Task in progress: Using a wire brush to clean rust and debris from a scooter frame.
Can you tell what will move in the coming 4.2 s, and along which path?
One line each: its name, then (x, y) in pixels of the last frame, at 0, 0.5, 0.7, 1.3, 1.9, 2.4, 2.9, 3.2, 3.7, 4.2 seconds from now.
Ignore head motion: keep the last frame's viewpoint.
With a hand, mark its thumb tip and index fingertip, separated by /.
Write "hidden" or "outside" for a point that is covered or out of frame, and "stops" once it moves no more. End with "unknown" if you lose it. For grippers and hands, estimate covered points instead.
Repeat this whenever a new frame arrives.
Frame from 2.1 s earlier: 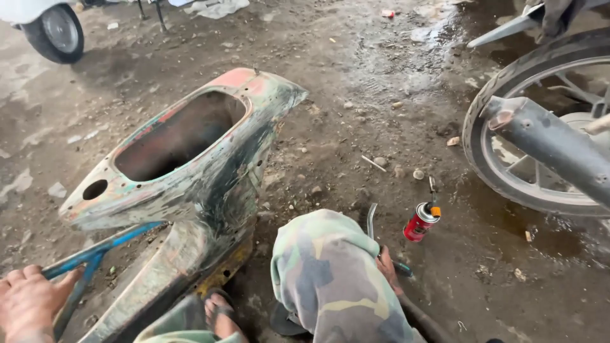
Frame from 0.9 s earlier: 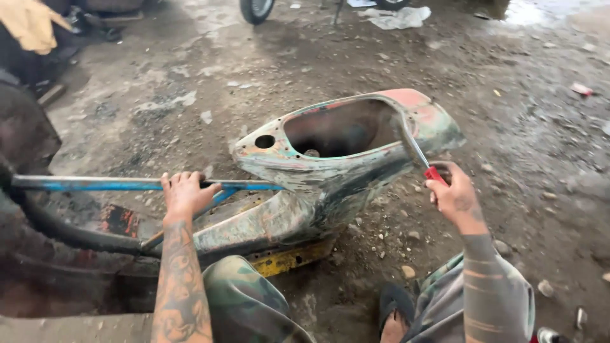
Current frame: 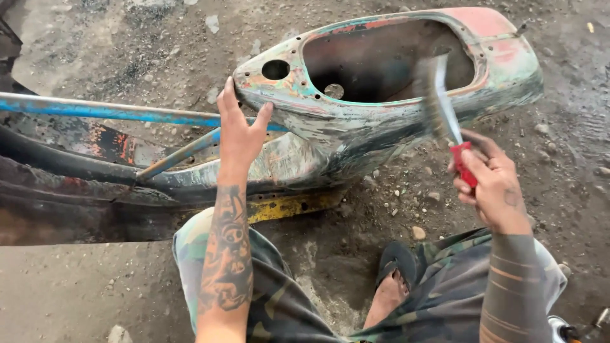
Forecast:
red-handled wire brush: (451, 122) (434, 126) (450, 118) (443, 122) (446, 122) (469, 131) (449, 125) (452, 135) (436, 138) (450, 133)
left hand: (269, 102)/(231, 78) (274, 117)/(231, 82) (281, 115)/(229, 78) (279, 118)/(226, 79) (279, 123)/(226, 83) stops
right hand: (464, 155)/(456, 132) (446, 158)/(439, 143) (455, 151)/(448, 131) (450, 156)/(445, 140) (454, 152)/(450, 137) (456, 160)/(467, 145) (455, 155)/(453, 134) (456, 158)/(454, 134) (434, 163)/(435, 134) (427, 165)/(451, 128)

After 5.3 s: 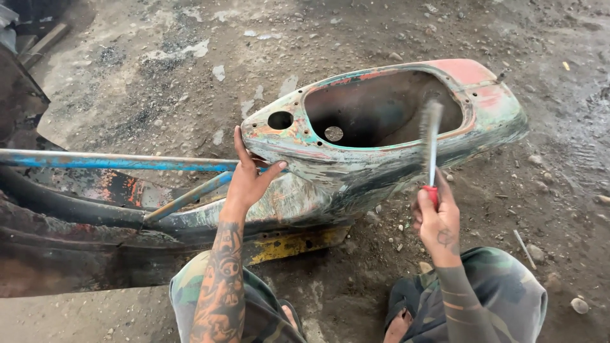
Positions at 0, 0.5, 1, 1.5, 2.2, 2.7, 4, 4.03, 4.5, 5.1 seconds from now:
red-handled wire brush: (431, 162) (433, 160) (441, 160) (422, 165) (417, 164) (413, 164) (425, 160) (430, 159) (467, 152) (441, 157)
left hand: (283, 167)/(234, 133) (284, 166)/(234, 132) (285, 166)/(234, 132) (284, 165)/(235, 131) (284, 164)/(233, 130) (284, 165)/(234, 131) (277, 164)/(235, 126) (277, 164)/(235, 126) (277, 165)/(259, 139) (273, 169)/(266, 162)
right hand: (425, 194)/(432, 167) (438, 189)/(435, 167) (442, 189)/(443, 166) (430, 196)/(425, 174) (427, 194)/(420, 172) (421, 196)/(415, 172) (430, 191)/(428, 168) (438, 187)/(433, 173) (460, 178)/(460, 174) (445, 188)/(442, 172)

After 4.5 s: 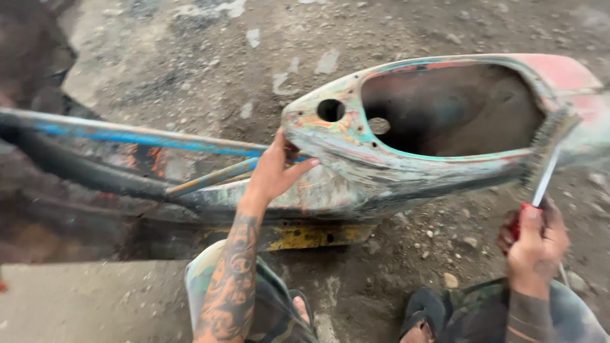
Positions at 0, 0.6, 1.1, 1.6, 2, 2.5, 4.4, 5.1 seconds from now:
red-handled wire brush: (545, 176) (510, 177) (511, 174) (520, 177) (518, 177) (497, 175) (515, 194) (498, 230)
stripped scooter frame: (317, 190) (312, 197) (312, 195) (315, 199) (315, 196) (314, 196) (299, 182) (299, 182)
left hand: (316, 161)/(298, 128) (309, 163)/(301, 153) (301, 169)/(297, 155) (308, 163)/(305, 164) (309, 167)/(305, 155) (308, 167)/(304, 160) unknown
right hand: (531, 206)/(529, 200) (508, 214)/(506, 194) (507, 213)/(501, 192) (513, 214)/(516, 191) (512, 214)/(517, 190) (490, 213)/(508, 192) (502, 224)/(518, 207) (494, 236)/(484, 230)

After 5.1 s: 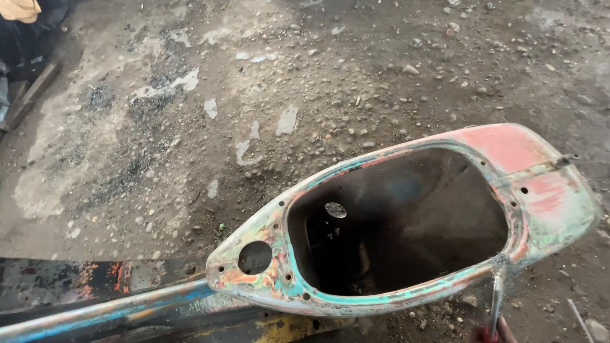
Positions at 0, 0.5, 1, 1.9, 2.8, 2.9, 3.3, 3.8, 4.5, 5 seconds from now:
red-handled wire brush: (496, 305) (503, 299) (463, 302) (483, 329) (511, 310) (460, 315) (471, 312) (450, 313) (485, 315) (426, 314)
stripped scooter frame: (243, 307) (243, 307) (243, 307) (267, 319) (266, 318) (268, 320) (263, 319) (271, 318) (270, 318) (269, 313)
right hand: (492, 314)/(481, 304) (489, 335)/(499, 306) outside/(474, 316) outside/(494, 340) outside/(513, 327) outside/(488, 332) outside/(493, 327) outside/(482, 332) outside/(485, 332) outside/(455, 332)

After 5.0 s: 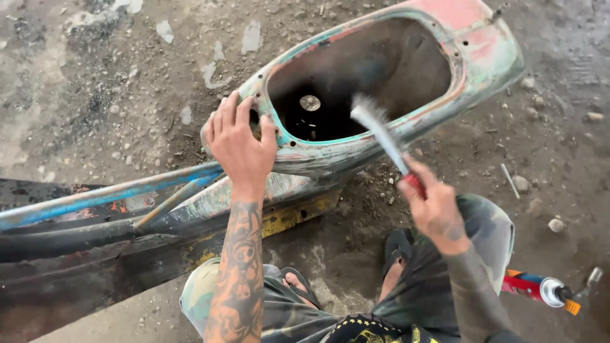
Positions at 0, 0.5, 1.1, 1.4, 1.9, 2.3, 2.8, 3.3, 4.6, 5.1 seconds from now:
red-handled wire brush: (389, 147) (407, 138) (499, 101) (446, 13) (465, 39) (494, 76) (446, 17) (482, 15) (524, 45) (435, 26)
left hand: (267, 120)/(253, 101) (267, 120)/(254, 101) (283, 108)/(244, 89) (283, 105)/(248, 85) (282, 107)/(247, 86) (280, 105)/(247, 86) (280, 104)/(248, 86) (281, 99)/(250, 81) (277, 89)/(253, 77) (274, 89)/(254, 78)
right hand: (408, 180)/(410, 156) (424, 173)/(428, 150) (519, 127)/(513, 127) (464, 42)/(467, 47) (486, 74)/(484, 73) (530, 101)/(513, 97) (464, 41)/(458, 47) (489, 42)/(491, 49) (530, 75)/(521, 81) (449, 44)/(452, 49)

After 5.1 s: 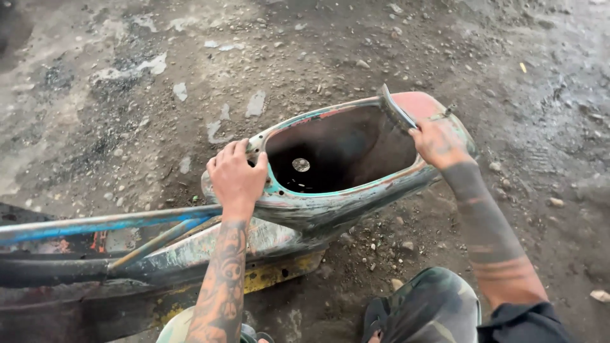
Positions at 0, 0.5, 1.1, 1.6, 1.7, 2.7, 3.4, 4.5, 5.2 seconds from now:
red-handled wire brush: (401, 114) (390, 112) (361, 106) (347, 108) (316, 123) (314, 123) (319, 131) (304, 143) (323, 130)
stripped scooter frame: (243, 238) (236, 237) (246, 238) (256, 246) (260, 242) (237, 261) (251, 257) (224, 303) (230, 305)
left hand: (263, 153)/(247, 142) (260, 152)/(247, 142) (262, 152)/(251, 143) (265, 156)/(251, 146) (264, 156)/(251, 146) (240, 165)/(243, 162) (261, 169)/(244, 141) outside outside
right hand: (413, 130)/(417, 133) (399, 130)/(411, 134) (371, 120)/(377, 130) (345, 127)/(350, 135) (325, 141)/(331, 150) (324, 137)/(329, 139) (325, 151)/(330, 152) (317, 161)/(321, 167) (329, 145)/(334, 145)

